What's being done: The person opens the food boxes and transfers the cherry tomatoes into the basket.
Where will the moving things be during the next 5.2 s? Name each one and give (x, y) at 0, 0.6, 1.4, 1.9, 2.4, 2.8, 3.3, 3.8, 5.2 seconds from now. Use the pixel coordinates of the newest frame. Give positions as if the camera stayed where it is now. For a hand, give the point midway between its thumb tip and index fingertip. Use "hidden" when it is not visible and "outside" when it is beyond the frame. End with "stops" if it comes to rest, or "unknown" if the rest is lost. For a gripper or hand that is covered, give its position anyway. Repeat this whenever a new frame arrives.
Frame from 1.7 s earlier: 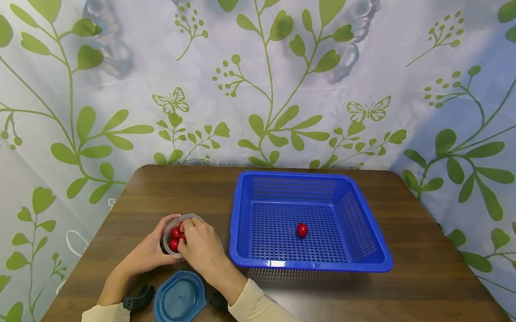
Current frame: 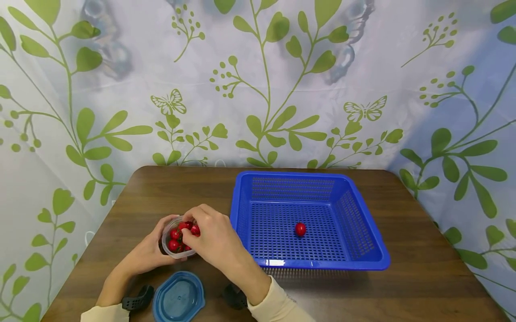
red cherry tomato: (187, 225) (202, 214) (222, 204) (235, 200) (250, 194) (260, 194) (278, 190) (255, 207) (255, 207)
right hand: (187, 227) (204, 216) (226, 206) (238, 202) (254, 197) (265, 196) (284, 191) (291, 191) (262, 195)

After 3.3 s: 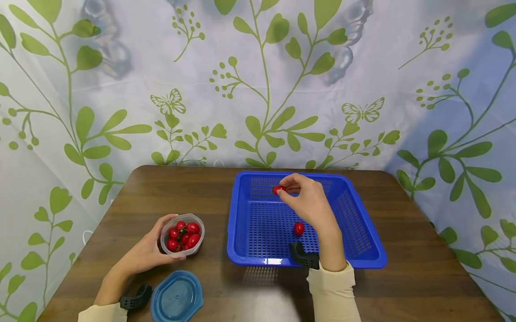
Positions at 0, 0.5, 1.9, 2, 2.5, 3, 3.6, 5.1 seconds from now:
red cherry tomato: (277, 190) (255, 206) stops
right hand: (283, 191) (289, 191) (261, 195) (256, 196) (238, 205) (224, 212) (204, 223) (190, 243)

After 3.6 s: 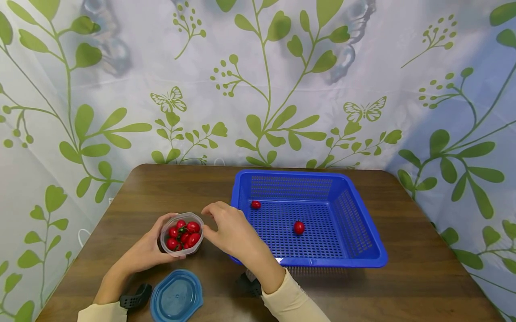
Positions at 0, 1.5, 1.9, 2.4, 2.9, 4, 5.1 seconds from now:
right hand: (205, 222) (190, 242) (191, 242) (190, 242) (190, 239) (184, 244) (181, 238)

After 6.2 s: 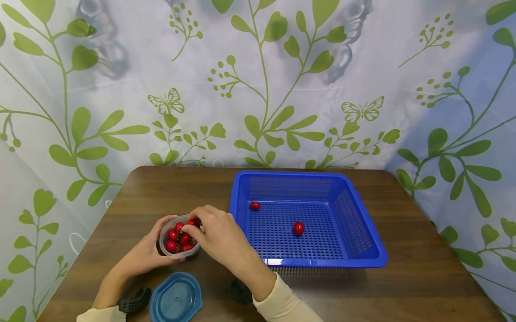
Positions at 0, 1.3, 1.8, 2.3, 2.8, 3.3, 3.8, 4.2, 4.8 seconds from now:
red cherry tomato: (192, 223) (216, 205) (221, 203) (231, 199) (248, 193) (260, 191) (271, 192) (279, 193) (283, 228)
right hand: (188, 227) (214, 208) (218, 206) (229, 201) (246, 195) (258, 193) (268, 193) (276, 194) (282, 194)

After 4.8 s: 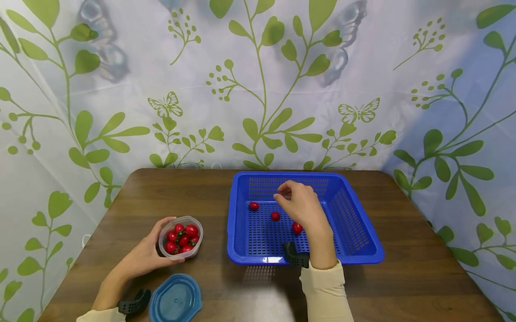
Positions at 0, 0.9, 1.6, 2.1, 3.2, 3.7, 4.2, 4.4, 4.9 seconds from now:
right hand: (280, 195) (264, 193) (238, 198) (214, 211) (179, 233) (180, 236) (184, 234) stops

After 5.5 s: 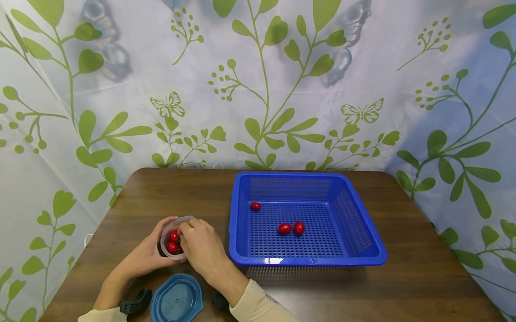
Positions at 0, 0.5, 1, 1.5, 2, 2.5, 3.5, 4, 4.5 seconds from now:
red cherry tomato with green stem: hidden hidden hidden (193, 222) (210, 210) (221, 204) (259, 192) (274, 191) (282, 196)
right hand: (183, 236) (182, 235) (184, 230) (196, 221) (214, 210) (227, 203) (266, 191) (280, 189) (288, 189)

